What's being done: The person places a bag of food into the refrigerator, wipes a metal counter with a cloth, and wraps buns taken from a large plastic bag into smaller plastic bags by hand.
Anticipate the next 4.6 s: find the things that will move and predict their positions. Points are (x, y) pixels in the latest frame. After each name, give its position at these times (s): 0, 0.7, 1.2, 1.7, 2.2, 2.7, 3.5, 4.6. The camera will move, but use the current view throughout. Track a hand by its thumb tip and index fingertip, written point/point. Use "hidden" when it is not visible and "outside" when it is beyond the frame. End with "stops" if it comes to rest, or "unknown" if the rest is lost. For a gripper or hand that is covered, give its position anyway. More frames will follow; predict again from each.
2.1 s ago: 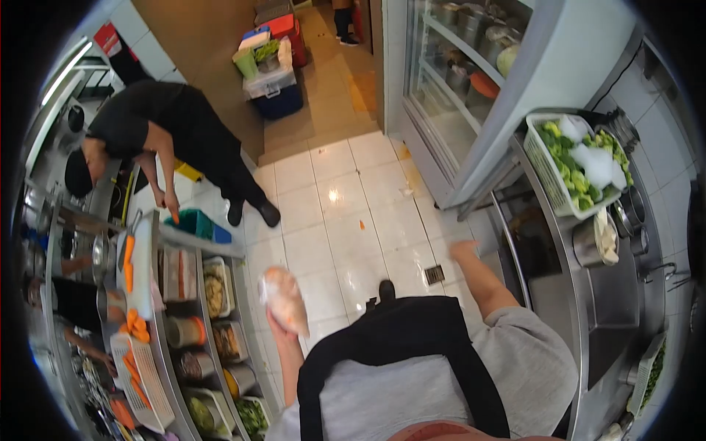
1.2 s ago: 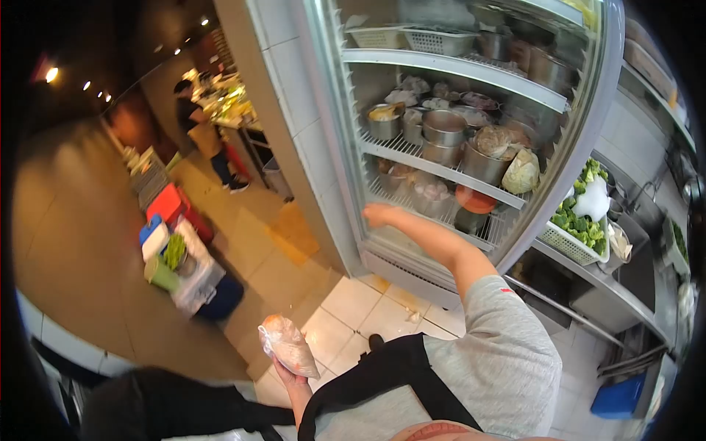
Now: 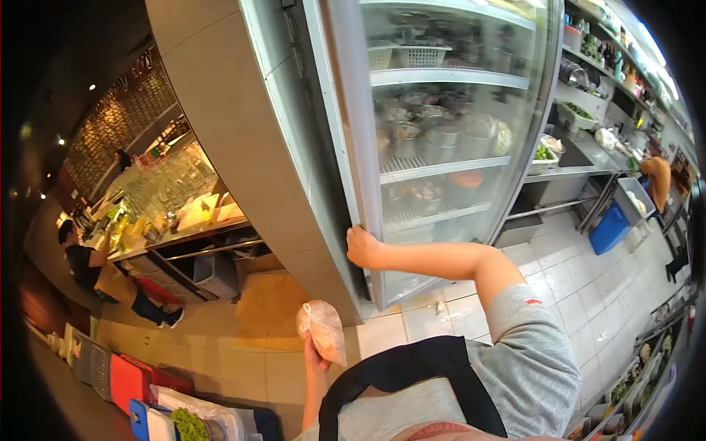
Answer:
small knotted plastic bag of food: (323, 331) (432, 278) (453, 273) (493, 188) (482, 185) (486, 189) (486, 189) hidden
glass refrigerator door: (447, 143) (583, 256) (573, 274) (573, 266) (579, 259) (599, 257) (448, 137) (433, 149)
left hand: (307, 331)/(319, 321) (416, 266)/(431, 264) (441, 261)/(448, 265) (483, 194)/(489, 197) (481, 184)/(483, 191) (468, 278)/(468, 286) (386, 289)/(391, 292) (526, 256)/(522, 253)
right hand: (361, 258)/(359, 247) (613, 328)/(647, 313) (645, 294)/(661, 310) (651, 330)/(651, 333) (650, 314)/(653, 320) (629, 340)/(638, 344) (525, 360)/(534, 348) (596, 306)/(597, 308)

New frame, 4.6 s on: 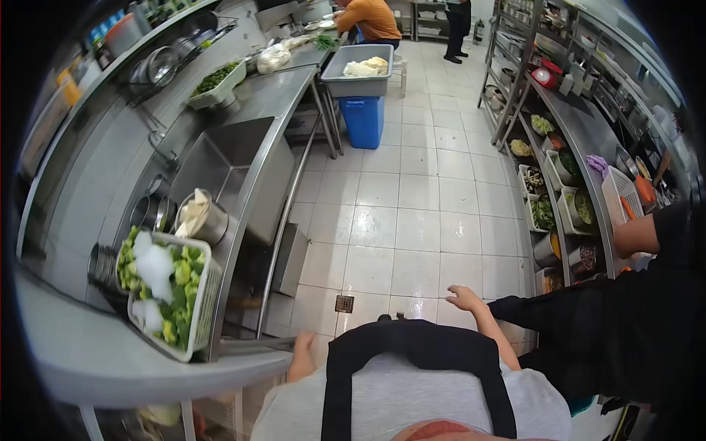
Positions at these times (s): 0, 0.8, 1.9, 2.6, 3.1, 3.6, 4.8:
large clear plastic bag of buns: (272, 57) (272, 57) (272, 57) (276, 58) (282, 54) (343, 41) (406, 69)
left hand: (319, 329)/(313, 324) (336, 236)/(332, 243) (343, 89)/(328, 104) (271, 49)/(260, 51) (272, 45)/(269, 46) (329, 28)/(327, 27) (411, 69)/(408, 71)
right hand: (447, 298)/(448, 289) (476, 187)/(480, 189) (452, 99)/(456, 98) (454, 105)/(459, 107) (466, 104)/(470, 109) (480, 133)/(481, 133) (481, 90)/(483, 93)

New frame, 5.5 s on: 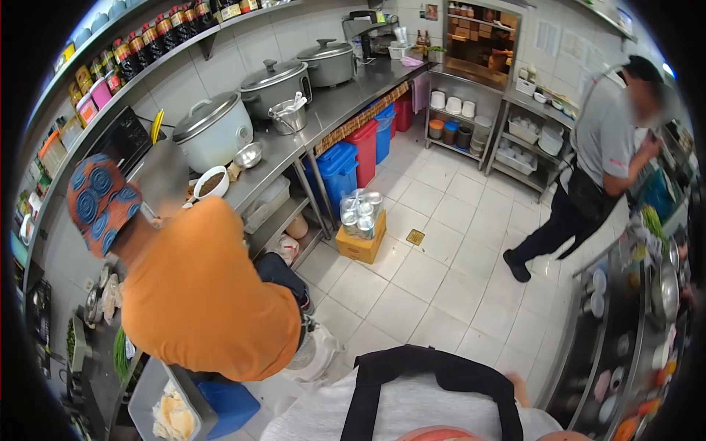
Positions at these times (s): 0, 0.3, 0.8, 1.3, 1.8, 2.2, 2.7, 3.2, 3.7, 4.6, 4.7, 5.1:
large clear plastic bag of buns: (329, 364) (365, 316) (396, 279) (399, 221) (358, 92) (335, 95) stops
pink cleaning cloth: (411, 62) (411, 62) (411, 62) (411, 62) (411, 62) (407, 65) (382, 79) (382, 58) (375, 74) (392, 65) (399, 68) (393, 69)
left hand: (332, 392)/(328, 387) (364, 332)/(357, 327) (400, 277)/(389, 277) (398, 210)/(390, 214) (351, 73)/(347, 73) (335, 80)/(328, 81) (383, 85)/(376, 81) (368, 83)/(364, 82) (372, 79)/(369, 80) (399, 77)/(391, 82) (399, 78)/(390, 81) (387, 77)/(386, 76)
right hand: (502, 374)/(503, 375) (529, 349)/(531, 352) (469, 170)/(469, 168) (494, 180)/(497, 183) (424, 71)/(423, 68) (411, 68)/(410, 66) (387, 80)/(386, 81) (380, 59)/(379, 60) (370, 70)/(370, 73) (398, 66)/(389, 66) (405, 70)/(396, 70) (376, 63)/(371, 67)

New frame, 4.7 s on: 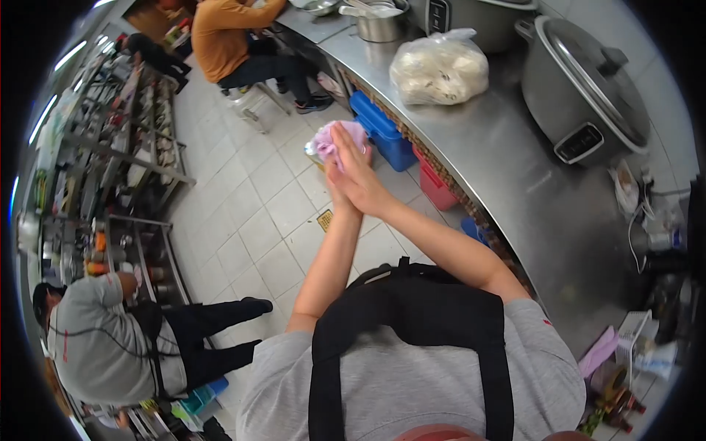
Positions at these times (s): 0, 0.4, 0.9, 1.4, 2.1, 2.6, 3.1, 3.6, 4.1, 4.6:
large clear plastic bag of buns: (440, 69) (440, 69) (440, 69) (440, 69) (440, 69) (449, 73) (328, 123) (284, 178) (307, 130) (417, 59)
pink cleaning cloth: (334, 141) (482, 200) (430, 131) (470, 118) (600, 241) (453, 128) (570, 215) (376, 77) (442, 91) (381, 64)
left hand: (327, 149)/(339, 131) (442, 169)/(462, 174) (426, 118)/(402, 89) (477, 149)/(481, 144) (429, 63)/(436, 44) (444, 49)/(436, 41) (308, 91)/(303, 93) (249, 166)/(244, 164) (276, 115)/(271, 111) (409, 45)/(405, 42)
right hand: (336, 167)/(337, 134) (461, 115)/(450, 102) (440, 132)/(432, 128) (481, 116)/(483, 110) (579, 236)/(595, 242) (453, 145)/(450, 128) (549, 203)/(567, 205) (376, 93)/(384, 78) (427, 93)/(434, 94) (464, 72)/(466, 66)

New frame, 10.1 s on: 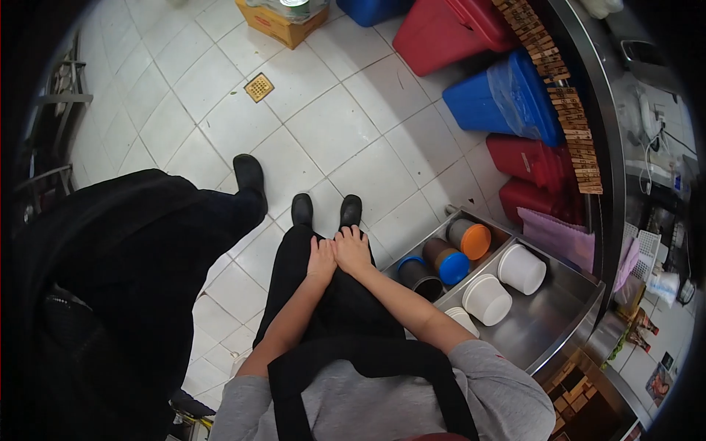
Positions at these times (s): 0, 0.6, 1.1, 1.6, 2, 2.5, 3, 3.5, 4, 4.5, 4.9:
left hand: (331, 253)/(329, 243) (340, 253)/(339, 244) (350, 147)/(345, 130) (324, 128)/(316, 123) unknown
right hand: (333, 242)/(341, 237) (356, 234)/(356, 229) (439, 266)/(438, 265) (617, 30)/(608, 23) unknown

